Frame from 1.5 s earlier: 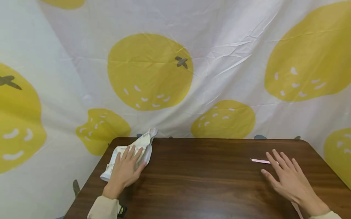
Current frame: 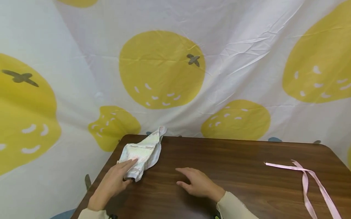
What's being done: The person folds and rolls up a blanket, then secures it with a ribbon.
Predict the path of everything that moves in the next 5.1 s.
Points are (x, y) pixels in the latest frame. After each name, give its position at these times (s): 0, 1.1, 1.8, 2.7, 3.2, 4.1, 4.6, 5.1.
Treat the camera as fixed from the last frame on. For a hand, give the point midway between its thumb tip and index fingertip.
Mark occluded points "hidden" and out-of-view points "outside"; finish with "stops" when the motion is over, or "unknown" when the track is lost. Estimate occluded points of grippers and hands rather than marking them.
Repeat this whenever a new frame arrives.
pastel striped blanket with rabbit pattern: (140, 155) (141, 155) (156, 158) (162, 160) (176, 159) (182, 170) (190, 165) (203, 164)
left hand: (139, 166) (157, 160) (156, 160) (163, 161) (151, 159) (163, 171) (152, 166) (150, 155)
right hand: (179, 171) (159, 161) (172, 151) (176, 156) (197, 147) (218, 168) (234, 156) (254, 146)

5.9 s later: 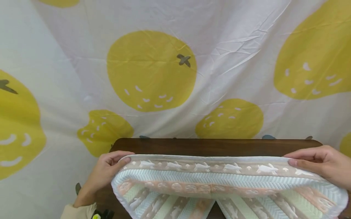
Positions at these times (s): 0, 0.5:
left hand: (136, 154) (152, 146)
right hand: (283, 156) (263, 143)

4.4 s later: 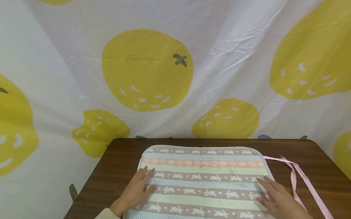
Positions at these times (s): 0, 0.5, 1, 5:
left hand: (157, 174) (160, 180) (164, 180) unknown
right hand: (255, 186) (250, 193) (250, 192) (260, 151)

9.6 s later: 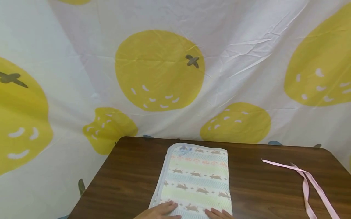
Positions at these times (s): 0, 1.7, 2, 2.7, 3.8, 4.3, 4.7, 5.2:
pastel striped blanket with rabbit pattern: (195, 183) (213, 184) (213, 185) (214, 183) stops
left hand: outside outside outside (195, 203) (194, 199) (203, 213) (203, 211) (203, 208)

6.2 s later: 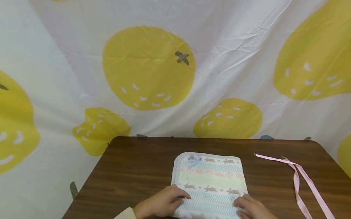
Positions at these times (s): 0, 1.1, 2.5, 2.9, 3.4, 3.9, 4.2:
left hand: (188, 195) (191, 204) (191, 193) (189, 185) (191, 186) (192, 191) (191, 189)
right hand: (233, 204) (227, 214) (231, 201) (229, 189) (227, 195) stops

